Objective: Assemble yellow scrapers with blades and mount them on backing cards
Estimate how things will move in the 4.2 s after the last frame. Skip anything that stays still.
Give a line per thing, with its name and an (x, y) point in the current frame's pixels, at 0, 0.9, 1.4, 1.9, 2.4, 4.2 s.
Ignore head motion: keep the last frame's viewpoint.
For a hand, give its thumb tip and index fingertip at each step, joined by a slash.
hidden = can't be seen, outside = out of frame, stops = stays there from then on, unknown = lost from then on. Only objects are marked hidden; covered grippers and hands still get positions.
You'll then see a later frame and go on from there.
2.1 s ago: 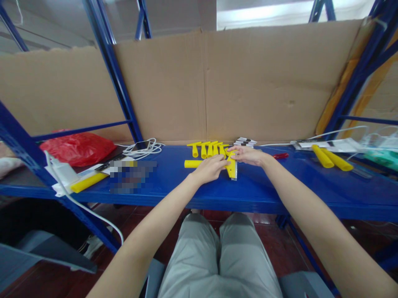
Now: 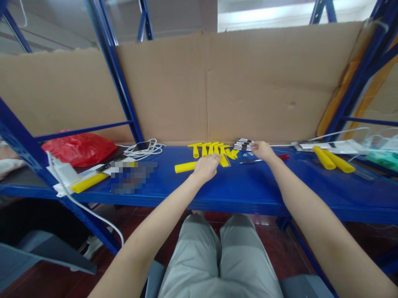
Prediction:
yellow scraper: (205, 164) (208, 166) (208, 166) (208, 166) (202, 156) (212, 172)
left hand: (213, 163)/(219, 158) (217, 165)/(225, 160) (217, 165)/(226, 160) (217, 165)/(226, 160) (218, 149)/(222, 145) (225, 161)/(227, 156)
right hand: (251, 150)/(248, 148) (256, 156)/(251, 155) (252, 156)/(250, 156) (250, 157)/(249, 158) (250, 158)/(249, 159) (226, 158)/(229, 158)

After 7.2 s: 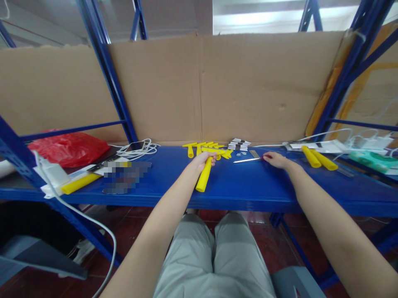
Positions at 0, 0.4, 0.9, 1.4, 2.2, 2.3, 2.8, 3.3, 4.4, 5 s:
red-handled screwdriver: (263, 159) (264, 160) (261, 153) (253, 153) (254, 153) (254, 153) (254, 153) (253, 153) (250, 156) (248, 159)

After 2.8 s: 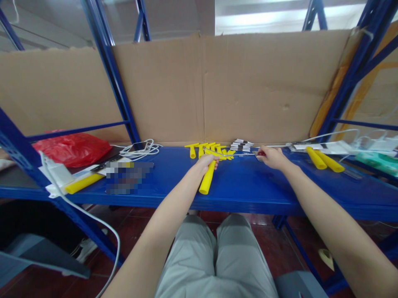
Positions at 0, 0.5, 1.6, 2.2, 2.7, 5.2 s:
yellow scraper: (209, 172) (210, 172) hidden (203, 174) stops
red-handled screwdriver: (257, 154) (256, 154) (253, 157) (251, 160) (250, 160) (247, 161)
right hand: (258, 155)/(258, 155) (257, 155)/(257, 155) (252, 159)/(253, 160) (251, 162)/(251, 159) (251, 161)/(250, 158) (248, 163)/(249, 162)

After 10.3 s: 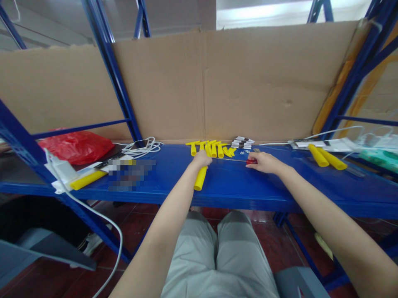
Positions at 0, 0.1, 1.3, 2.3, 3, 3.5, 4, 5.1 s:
yellow scraper: hidden (202, 171) (202, 172) (212, 168) stops
right hand: (247, 164)/(250, 164) (247, 164)/(250, 164) (253, 161)/(252, 162) (256, 159)/(256, 158) (261, 153)/(258, 153) (252, 152)/(249, 154) (247, 153)/(244, 154) (241, 153)/(243, 154)

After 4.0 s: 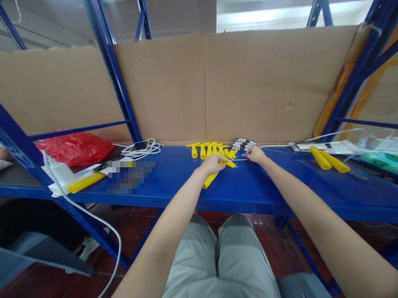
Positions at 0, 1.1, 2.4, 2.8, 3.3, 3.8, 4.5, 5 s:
right hand: (248, 155)/(245, 156) (242, 155)/(244, 156) (242, 155)/(245, 153) (244, 155)/(245, 153) (245, 153)/(246, 153) (236, 152)/(235, 155) (231, 159)/(230, 161) (236, 160)/(230, 163)

